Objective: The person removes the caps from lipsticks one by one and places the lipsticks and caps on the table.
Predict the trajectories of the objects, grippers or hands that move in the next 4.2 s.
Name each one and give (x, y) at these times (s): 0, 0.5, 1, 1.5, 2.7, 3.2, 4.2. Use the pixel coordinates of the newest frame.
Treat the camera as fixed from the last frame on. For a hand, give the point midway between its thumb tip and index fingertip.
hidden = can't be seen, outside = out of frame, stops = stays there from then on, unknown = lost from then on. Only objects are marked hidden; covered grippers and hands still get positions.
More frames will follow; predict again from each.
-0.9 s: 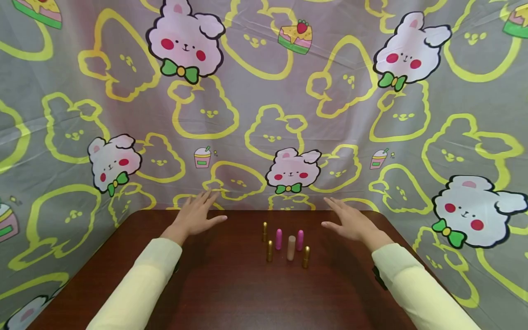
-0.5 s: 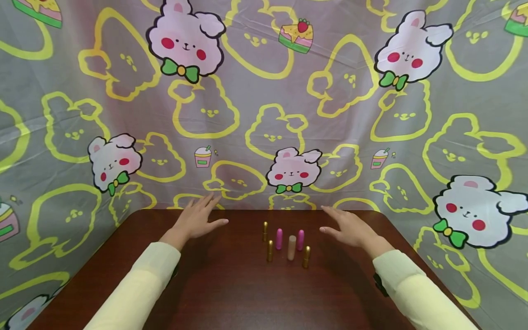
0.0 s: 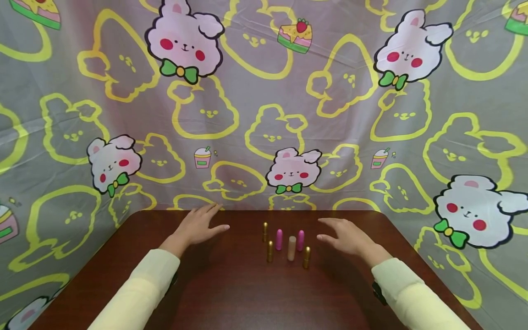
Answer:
gold lipstick body: (306, 264) (306, 264) (306, 264) (306, 264) (302, 254) (301, 237) (286, 209)
gold lipstick cap: (307, 253) (307, 253) (307, 253) (307, 253) (307, 243) (308, 229) (300, 204)
left hand: (224, 216) (225, 222) (228, 228) (233, 233) (240, 231) (241, 224) (244, 208)
right hand: (318, 230) (314, 236) (308, 246) (306, 255) (305, 246) (304, 233) (297, 206)

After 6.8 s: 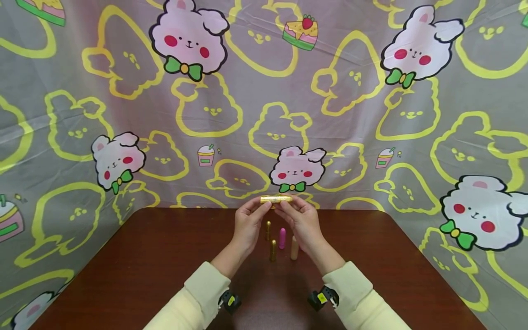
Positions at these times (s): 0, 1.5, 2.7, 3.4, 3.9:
gold lipstick body: (268, 199) (252, 198) (235, 203) (220, 204) (202, 206)
gold lipstick cap: (284, 199) (301, 196) (325, 199) (349, 197) (361, 202)
left hand: (268, 201) (248, 202) (231, 203) (219, 205) (202, 204)
right hand: (280, 199) (298, 197) (322, 198) (345, 198) (357, 203)

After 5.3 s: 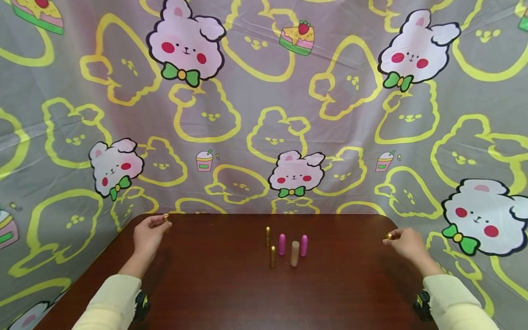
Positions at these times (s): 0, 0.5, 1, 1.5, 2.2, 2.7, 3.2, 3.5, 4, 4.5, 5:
gold lipstick body: (165, 221) (155, 232) (150, 240) (146, 244) (144, 252) stops
gold lipstick cap: (389, 237) (392, 250) (392, 256) stops
left hand: (165, 222) (154, 233) (147, 240) (143, 245) (141, 252) stops
right hand: (389, 241) (394, 255) (397, 261) stops

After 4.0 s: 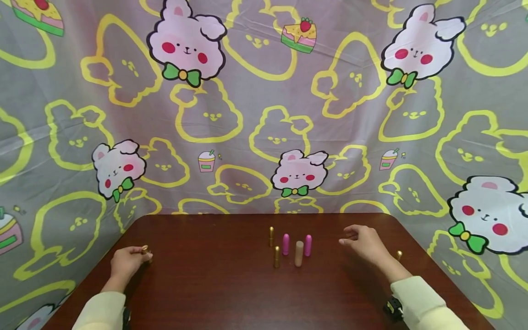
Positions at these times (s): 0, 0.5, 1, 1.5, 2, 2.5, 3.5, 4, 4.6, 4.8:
beige lipstick body: (299, 261) (299, 261) (299, 261) (298, 260) (297, 260) (297, 258) (298, 241) (297, 233) (295, 221) (294, 217)
beige lipstick cap: (299, 248) (299, 248) (299, 248) (298, 247) (298, 248) (300, 245) (307, 231) (309, 224) (310, 213) (310, 211)
left hand: (144, 256) (144, 256) (144, 255) (144, 256) (144, 255) (144, 255) (146, 255) (146, 248) (149, 227) (160, 221)
right hand: (343, 238) (315, 248) (301, 252) (297, 253) (296, 252) (298, 249) (306, 233) (309, 226) (310, 214) (310, 213)

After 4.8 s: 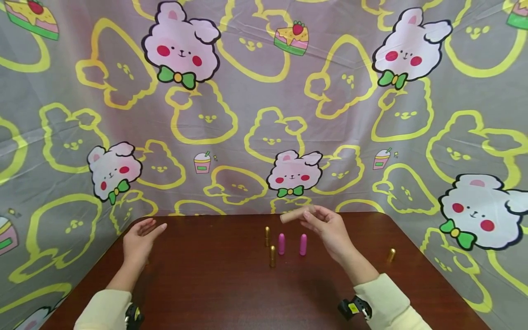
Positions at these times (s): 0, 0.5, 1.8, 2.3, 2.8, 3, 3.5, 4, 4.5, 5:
beige lipstick body: (289, 216) (284, 210) (271, 204) (267, 205) (264, 207) (263, 208) (263, 209) (261, 210) (261, 210) (249, 206)
beige lipstick cap: (304, 211) (299, 207) (287, 204) (283, 204) (280, 206) (279, 207) (278, 207) (278, 209) (278, 210) (296, 205)
left hand: (156, 222) (188, 210) (251, 208) (261, 208) (265, 209) (265, 209) (265, 209) (264, 210) (264, 210) (245, 208)
right hand: (304, 212) (300, 208) (289, 204) (285, 204) (282, 206) (281, 207) (280, 208) (279, 209) (278, 208) (296, 204)

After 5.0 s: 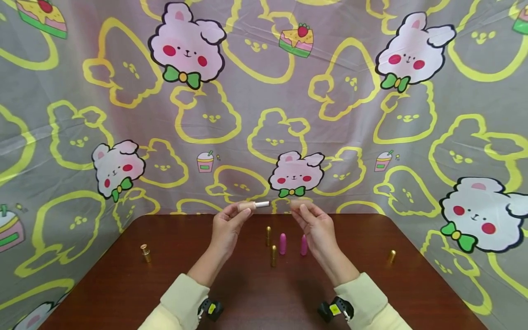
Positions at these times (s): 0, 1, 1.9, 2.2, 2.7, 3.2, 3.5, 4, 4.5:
beige lipstick body: (252, 205) (239, 211) (217, 218) (210, 220) (198, 224) (185, 228) (177, 229) (157, 231) (137, 238)
beige lipstick cap: (299, 205) (316, 210) (342, 218) (347, 219) (353, 225) (355, 228) (357, 231) (362, 238) (366, 242)
left hand: (249, 207) (235, 212) (213, 217) (208, 218) (198, 224) (185, 228) (178, 229) (159, 230) (139, 237)
right hand: (299, 204) (316, 208) (341, 217) (347, 218) (353, 223) (357, 229) (354, 233) (360, 242) (367, 249)

